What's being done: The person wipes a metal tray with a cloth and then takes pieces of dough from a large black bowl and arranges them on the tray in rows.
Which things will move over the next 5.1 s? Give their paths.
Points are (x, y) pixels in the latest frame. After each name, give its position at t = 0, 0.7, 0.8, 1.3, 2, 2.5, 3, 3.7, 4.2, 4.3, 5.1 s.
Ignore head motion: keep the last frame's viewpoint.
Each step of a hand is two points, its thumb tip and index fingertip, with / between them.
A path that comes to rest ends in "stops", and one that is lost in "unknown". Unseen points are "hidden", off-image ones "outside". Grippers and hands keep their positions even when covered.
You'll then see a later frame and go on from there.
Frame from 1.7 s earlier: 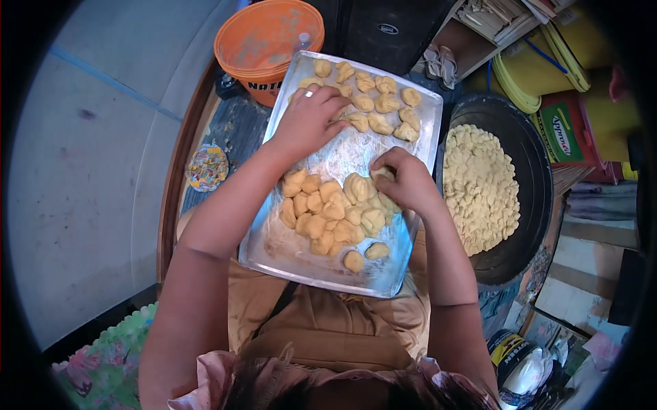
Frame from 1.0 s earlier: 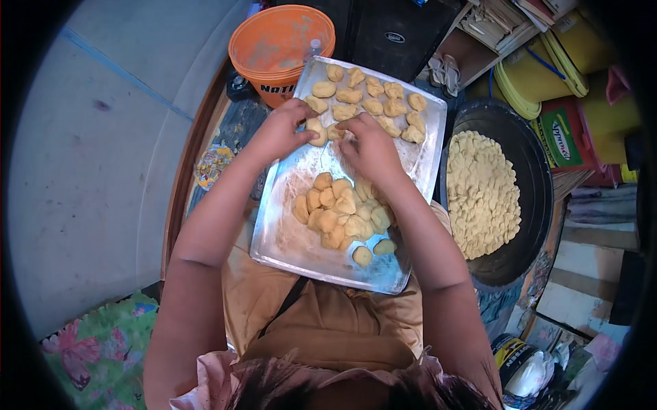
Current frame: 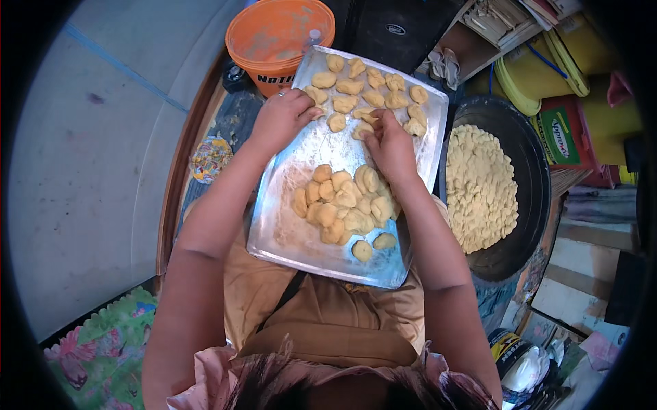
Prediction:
dough piece: (362, 130) (391, 140) (390, 137) (391, 138) (365, 131) stops
dough piece: hidden hidden hidden (390, 161) (379, 147) (388, 137) stops
dough piece: hidden hidden hidden hidden hidden (328, 166) (347, 156) (354, 152) (360, 149) stops
dough piece: hidden hidden hidden hidden hidden hidden hidden (398, 183) (419, 181) (406, 165) (405, 162)
left hand: (318, 113)/(312, 101) (356, 140)/(370, 128) (365, 144)/(379, 128) (382, 149)/(379, 136) (310, 139)/(310, 123) (314, 142)/(321, 129) (325, 145)/(333, 133) (373, 165)/(379, 155) (366, 167)/(371, 156) (357, 182)/(358, 173) (302, 153)/(304, 144)
right hand: (365, 132)/(372, 122) (382, 145)/(394, 135) (386, 149)/(395, 137) (397, 166)/(401, 151) (366, 153)/(381, 143) (344, 164)/(344, 154) (346, 162)/(354, 151) (391, 176)/(397, 170) (407, 182)/(412, 167) (405, 165)/(414, 158) (329, 170)/(334, 160)

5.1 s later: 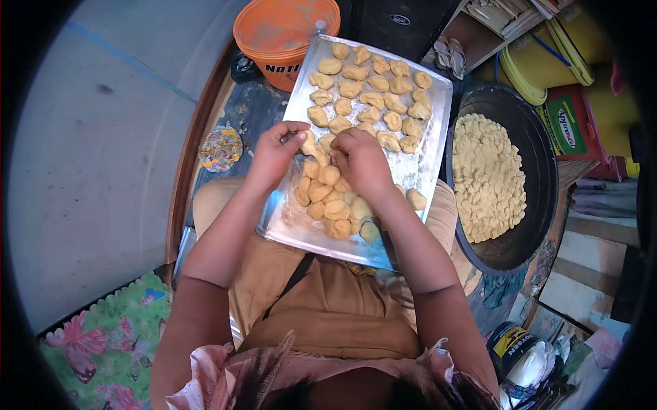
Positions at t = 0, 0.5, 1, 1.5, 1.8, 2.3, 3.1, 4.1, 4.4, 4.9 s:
dough piece: (310, 145) (307, 130) (307, 133) stops
dough piece: hidden hidden hidden hidden (374, 164) (406, 165) stops
left hand: (307, 136)/(309, 128) (305, 140)/(309, 120) (336, 161)/(333, 147) (327, 153)/(334, 143) (348, 155)/(359, 147) (345, 154)/(355, 148) (360, 178)/(371, 167) (316, 174)/(319, 163) (325, 178)/(329, 166) (326, 169)/(331, 163)
right hand: (334, 152)/(338, 143) (363, 166)/(366, 155) (344, 166)/(352, 143) (394, 155)/(397, 151) (373, 170)/(380, 160) (400, 167)/(403, 156) (396, 188)/(399, 172) (362, 167)/(365, 157) (371, 182)/(369, 171) (381, 185)/(375, 173)

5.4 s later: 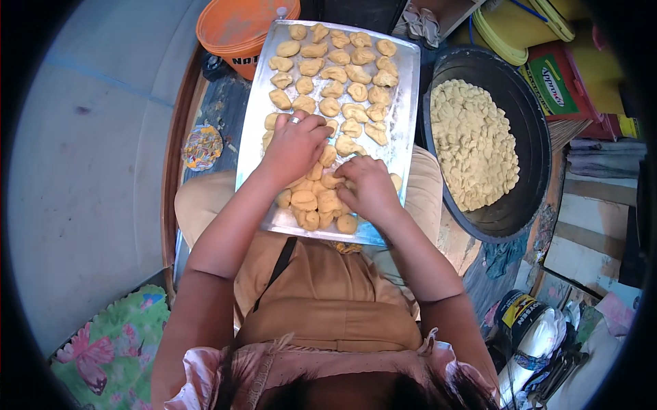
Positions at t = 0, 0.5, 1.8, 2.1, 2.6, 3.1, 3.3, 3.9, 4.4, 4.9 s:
left hand: (324, 144)/(329, 130) (335, 154)/(341, 148) (276, 178)/(277, 164) (268, 153)/(266, 142) (280, 165)/(280, 149) (311, 174)/(320, 163) (311, 169)/(318, 157) (333, 172)/(337, 157) (287, 200)/(288, 184) (270, 189)/(277, 174)
right hand: (342, 186)/(341, 172) (378, 153)/(377, 144) (325, 153)/(331, 141) (307, 174)/(307, 159) (326, 188)/(331, 177) (353, 178)/(354, 167) (354, 179)/(355, 165) (371, 187)/(374, 171) (343, 198)/(338, 183) (308, 202)/(306, 188)

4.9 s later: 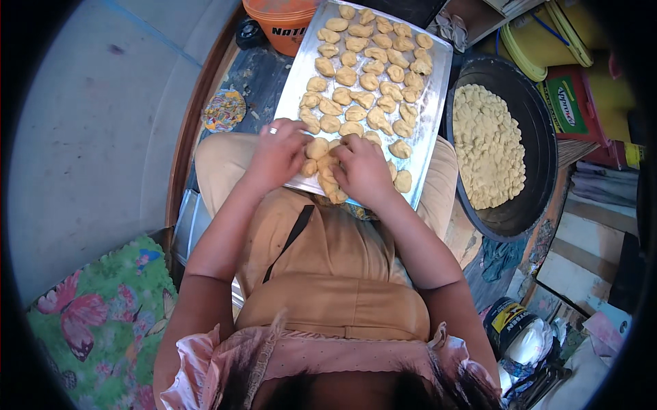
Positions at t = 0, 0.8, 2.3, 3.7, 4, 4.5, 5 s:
dough piece: (311, 144) (294, 139) stops
clump of dough pieces: (330, 179) (337, 181) (315, 179) (308, 175) (300, 152) (285, 161) (272, 182)
left hand: (298, 150)/(308, 136) (335, 194)/(339, 175) (311, 185)/(310, 171) (303, 160)/(315, 148) (298, 141)/(310, 117) (279, 148)/(296, 136) (266, 158)/(281, 156)
right hand: (334, 167)/(334, 153) (382, 170)/(390, 159) (391, 167)/(396, 158) (361, 195)/(365, 178) (332, 142)/(332, 127) (368, 151)/(371, 143) (328, 177)/(326, 172)

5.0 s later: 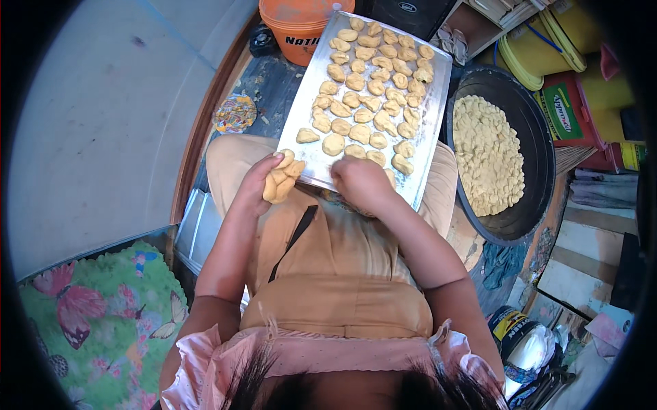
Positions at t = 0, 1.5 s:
clump of dough pieces: (282, 177) (318, 189)
left hand: (279, 153)/(292, 153) (321, 174)/(332, 162)
right hand: (336, 175)/(334, 170) (348, 197)/(349, 177)

